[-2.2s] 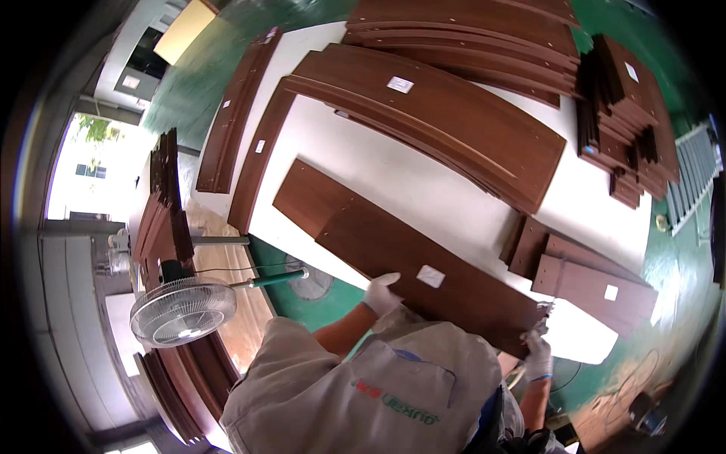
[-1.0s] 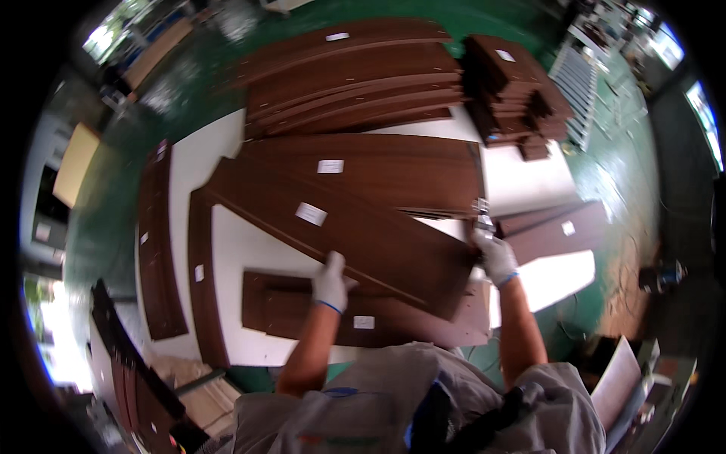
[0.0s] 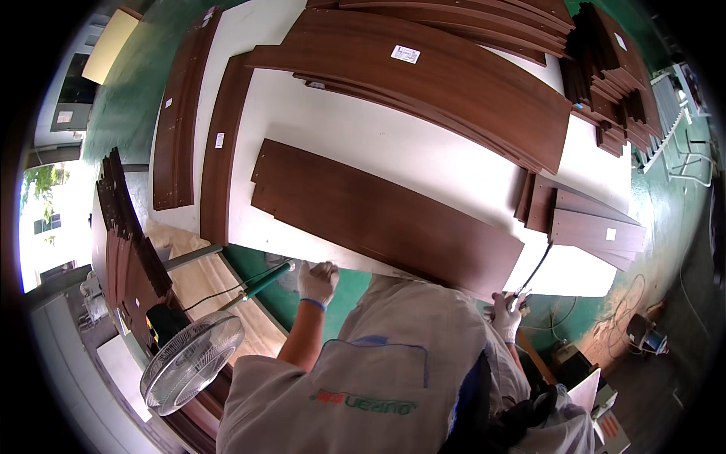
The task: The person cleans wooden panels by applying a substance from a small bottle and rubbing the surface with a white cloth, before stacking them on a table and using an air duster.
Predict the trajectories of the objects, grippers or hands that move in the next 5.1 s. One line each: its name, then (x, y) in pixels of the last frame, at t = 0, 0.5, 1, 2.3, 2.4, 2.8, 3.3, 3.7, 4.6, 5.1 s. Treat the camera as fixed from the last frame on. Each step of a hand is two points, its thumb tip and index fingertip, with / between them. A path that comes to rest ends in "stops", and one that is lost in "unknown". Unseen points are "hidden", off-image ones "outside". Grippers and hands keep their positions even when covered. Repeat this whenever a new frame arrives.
air duster gun with long nozzle: (517, 297) (599, 262) (583, 196) (531, 304) (520, 299) (518, 298) (560, 248) (594, 265) (545, 141) (515, 161)
wide notched brown wooden panel: (422, 75) (445, 74) (425, 138) (418, 227) stops
long brown labeled wooden panel: hidden hidden (436, 80) (436, 80) (436, 80) (437, 83) (464, 176) (536, 218) (586, 227) (586, 227)
brown labeled wooden panel with drilled holes: hidden hidden hidden hidden hidden hidden (462, 85) (462, 85) (446, 72) (430, 76)
left hand: (306, 254)/(321, 264) (405, 88)/(408, 101) (354, 135)/(374, 132) (362, 196)/(362, 207) (404, 163)/(401, 173) (469, 105)/(452, 113) (378, 136)/(384, 135) (449, 216)/(448, 218) (481, 126)/(471, 138) (482, 128)/(476, 136)
right hand: (501, 295)/(499, 299) (581, 263)/(575, 269) (570, 202)/(564, 214) (517, 300)/(512, 311) (508, 299)/(504, 307) (509, 293)/(502, 301) (547, 245)/(535, 252) (587, 256)/(579, 255) (532, 153)/(540, 148) (513, 185)/(523, 169)

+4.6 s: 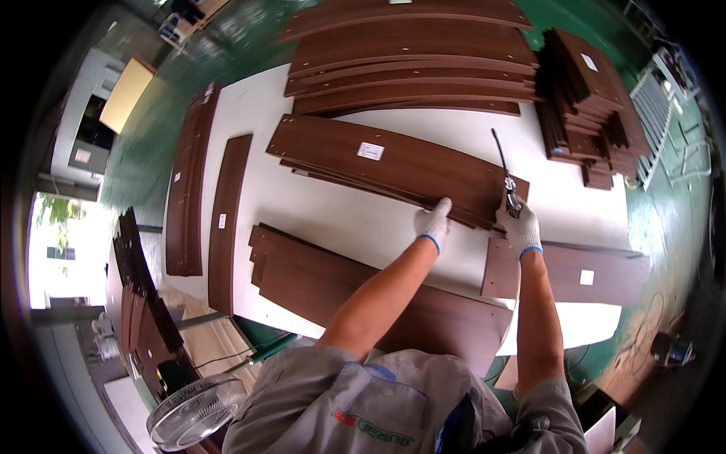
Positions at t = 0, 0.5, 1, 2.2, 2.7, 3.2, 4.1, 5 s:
air duster gun with long nozzle: (512, 197) (481, 228) (505, 216) (484, 240) (501, 330) (514, 365) (518, 353) (522, 346)
brown labeled wooden panel with drilled holes: (388, 161) (379, 165) (388, 180) (364, 179) (382, 261) (375, 261) (354, 273) (377, 295)
left hand: (445, 198)/(438, 211) (446, 200)/(445, 207) (428, 217)/(422, 224) (421, 214)/(418, 218) (379, 245)/(387, 240) (347, 248)/(371, 239) (307, 240)/(332, 233) (344, 272)/(358, 270)
right hand: (499, 215)/(508, 206) (481, 253)/(492, 233) (491, 229)/(493, 238) (475, 254)/(476, 257) (499, 339)/(494, 346) (504, 370)/(503, 385) (509, 361)/(498, 360) (501, 353)/(504, 358)

